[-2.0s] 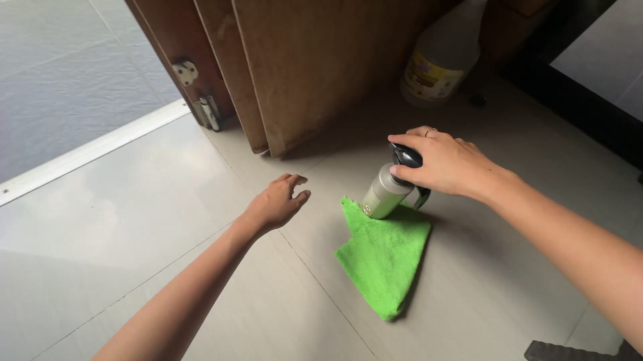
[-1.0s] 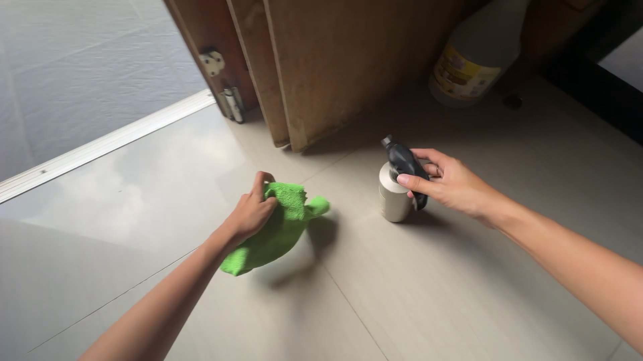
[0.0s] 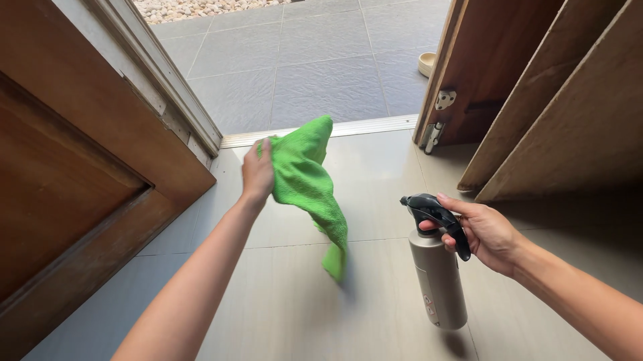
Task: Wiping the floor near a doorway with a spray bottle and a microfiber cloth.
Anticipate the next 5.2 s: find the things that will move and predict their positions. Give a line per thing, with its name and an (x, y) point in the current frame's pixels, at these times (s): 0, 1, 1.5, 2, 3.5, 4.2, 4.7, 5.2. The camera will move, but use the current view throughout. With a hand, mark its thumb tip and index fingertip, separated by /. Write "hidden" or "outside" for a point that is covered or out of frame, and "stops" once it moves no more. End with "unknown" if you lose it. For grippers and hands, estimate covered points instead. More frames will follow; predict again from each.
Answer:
silver spray bottle with black trigger: (436, 267) (354, 228) (373, 209) (330, 212) (181, 214) stops
green microfiber cloth: (306, 183) (247, 211) (330, 185) (352, 186) (362, 249) (335, 202) (343, 199) (340, 158)
left hand: (269, 139)/(276, 140) (262, 217)/(250, 199) (375, 193)/(366, 170) (323, 186)/(351, 188) (325, 227)/(320, 231) (277, 177)/(266, 183) (285, 194)/(289, 195) (238, 152)/(249, 147)
right hand: (445, 195)/(425, 211) (378, 185)/(391, 183) (424, 184)/(438, 189) (371, 173)/(365, 189) (366, 231)/(399, 200) (389, 171)/(391, 179) (405, 163)/(397, 171) (438, 137)/(445, 125)

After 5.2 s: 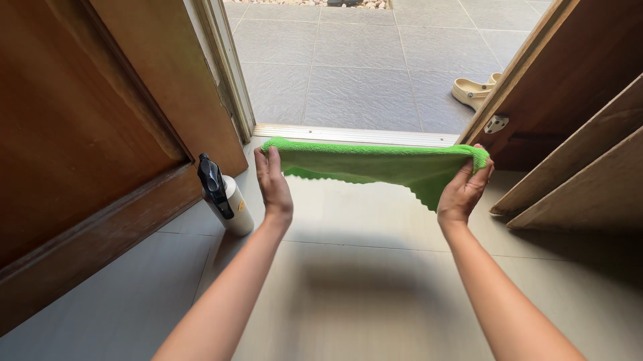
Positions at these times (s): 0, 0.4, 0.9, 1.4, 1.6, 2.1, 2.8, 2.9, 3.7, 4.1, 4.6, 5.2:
silver spray bottle with black trigger: (226, 201) (226, 201) (226, 201) (238, 204) (246, 201) (268, 173) (272, 165) (271, 165) (247, 163) (316, 167) (342, 171) (341, 195)
green microfiber cloth: (374, 166) (345, 190) (344, 235) (370, 205) (357, 223) (367, 184) (343, 195) (383, 182) (364, 159) (432, 211) (457, 219) (447, 215)
left hand: (277, 149)/(285, 146) (310, 148)/(321, 141) (342, 185)/(330, 167) (242, 172)/(222, 199) (247, 167)/(239, 191) (261, 137)/(257, 168) (259, 132)/(259, 157) (256, 133)/(257, 160) (230, 140)/(237, 166) (307, 147)/(304, 172) (333, 146)/(329, 173) (341, 163)/(331, 191)
right hand: (471, 157)/(476, 147) (370, 137)/(352, 130) (367, 200)/(340, 195) (360, 192)/(364, 183) (330, 239)/(337, 213) (337, 187)/(347, 168) (330, 207)/(325, 189) (362, 185)/(363, 167) (340, 156)/(347, 141) (409, 218)/(412, 198) (430, 210)/(451, 194) (414, 214)/(421, 195)

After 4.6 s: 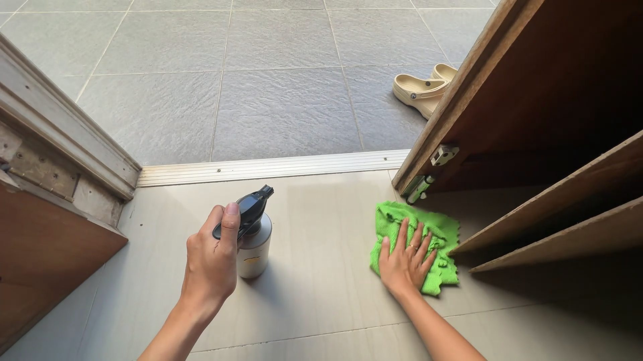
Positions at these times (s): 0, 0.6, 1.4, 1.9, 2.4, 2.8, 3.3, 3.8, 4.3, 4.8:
silver spray bottle with black trigger: (252, 237) (249, 284) outside outside outside outside outside outside (55, 313) (49, 318)
green microfiber cloth: (416, 246) (405, 247) (181, 292) (148, 307) (167, 270) (217, 202) (210, 204) (224, 225) (229, 210) (224, 218)
left hand: (232, 204)/(236, 235) (242, 235)/(238, 269) outside outside outside outside outside outside (70, 273)/(73, 318) (54, 283)/(67, 313)
right hand: (385, 237)/(407, 215) (366, 249)/(373, 223) (162, 330)/(140, 305) (123, 352)/(104, 325) (166, 291)/(137, 276) (195, 206)/(191, 179) (200, 223)/(188, 207) (216, 237)/(201, 226) (223, 223)/(208, 212) (211, 227)/(193, 217)

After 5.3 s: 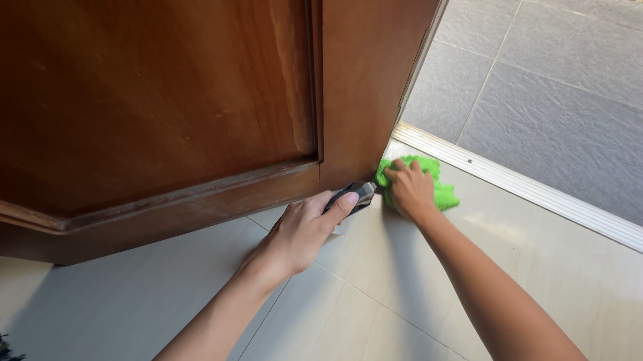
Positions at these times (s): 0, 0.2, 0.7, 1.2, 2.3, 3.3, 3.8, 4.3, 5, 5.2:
silver spray bottle with black trigger: (338, 219) (328, 216) (317, 216) (225, 259) outside outside outside outside (49, 303) (85, 320)
green microfiber cloth: (416, 183) (414, 210) (410, 189) (327, 262) (237, 348) (177, 273) (74, 273) (237, 238) (295, 225) (370, 233)
left hand: (351, 193)/(329, 226) (339, 181)/(321, 217) (326, 181)/(308, 218) (226, 224)/(225, 254) outside outside outside outside (7, 262)/(33, 310) (59, 278)/(75, 324)
right hand: (398, 183)/(386, 172) (400, 211)/(387, 198) (398, 191)/(382, 182) (308, 296)/(299, 275) outside/(223, 347) (157, 296)/(172, 283) (46, 299)/(42, 272) (212, 256)/(221, 234) (268, 243)/(283, 211) (336, 227)/(358, 206)

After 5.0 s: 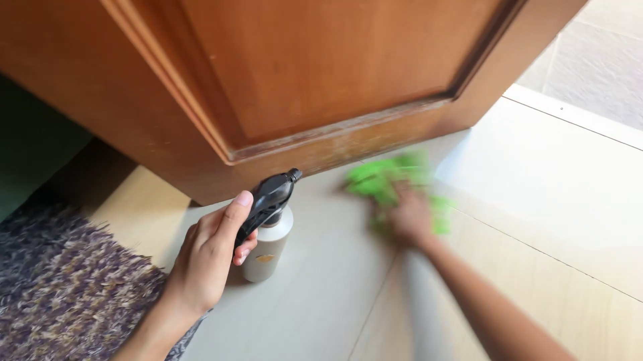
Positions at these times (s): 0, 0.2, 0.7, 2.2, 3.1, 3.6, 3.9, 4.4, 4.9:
silver spray bottle with black trigger: (268, 235) (307, 248) (385, 289) (512, 300) (469, 315) (405, 311) (423, 314) (428, 309) (453, 325)
green microfiber cloth: (400, 191) (474, 199) (487, 240) (490, 289) (440, 265) (641, 244) (447, 276) (435, 246) outside
left hand: (241, 195)/(249, 241) (292, 209)/(290, 254) (383, 252)/(356, 292) (537, 281)/(489, 304) (486, 265)/(444, 298) (409, 268)/(389, 293) (432, 264)/(411, 290) (437, 272)/(412, 301) (465, 290)/(445, 315)
right hand: (374, 207)/(385, 177) (439, 193)/(458, 174) (466, 241)/(464, 220) (457, 293)/(459, 261) (404, 281)/(399, 257) (603, 218)/(619, 203) (419, 286)/(413, 266) (406, 271)/(397, 239) (640, 251)/outside

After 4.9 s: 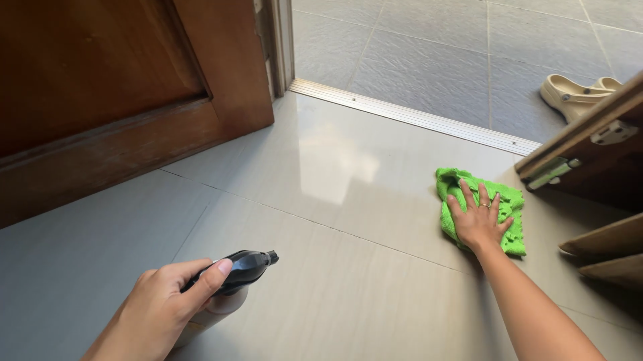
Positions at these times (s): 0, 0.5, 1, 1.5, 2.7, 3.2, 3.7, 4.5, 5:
silver spray bottle with black trigger: (219, 303) (362, 356) outside outside outside outside outside outside outside
green microfiber cloth: (480, 212) outside outside outside outside outside outside outside outside
left hand: (224, 265)/(224, 295) (417, 303)/(375, 337) outside outside outside outside outside outside outside
right hand: (448, 199)/(463, 180) outside/(469, 340) outside/(608, 353) outside/(548, 344) outside outside outside outside outside

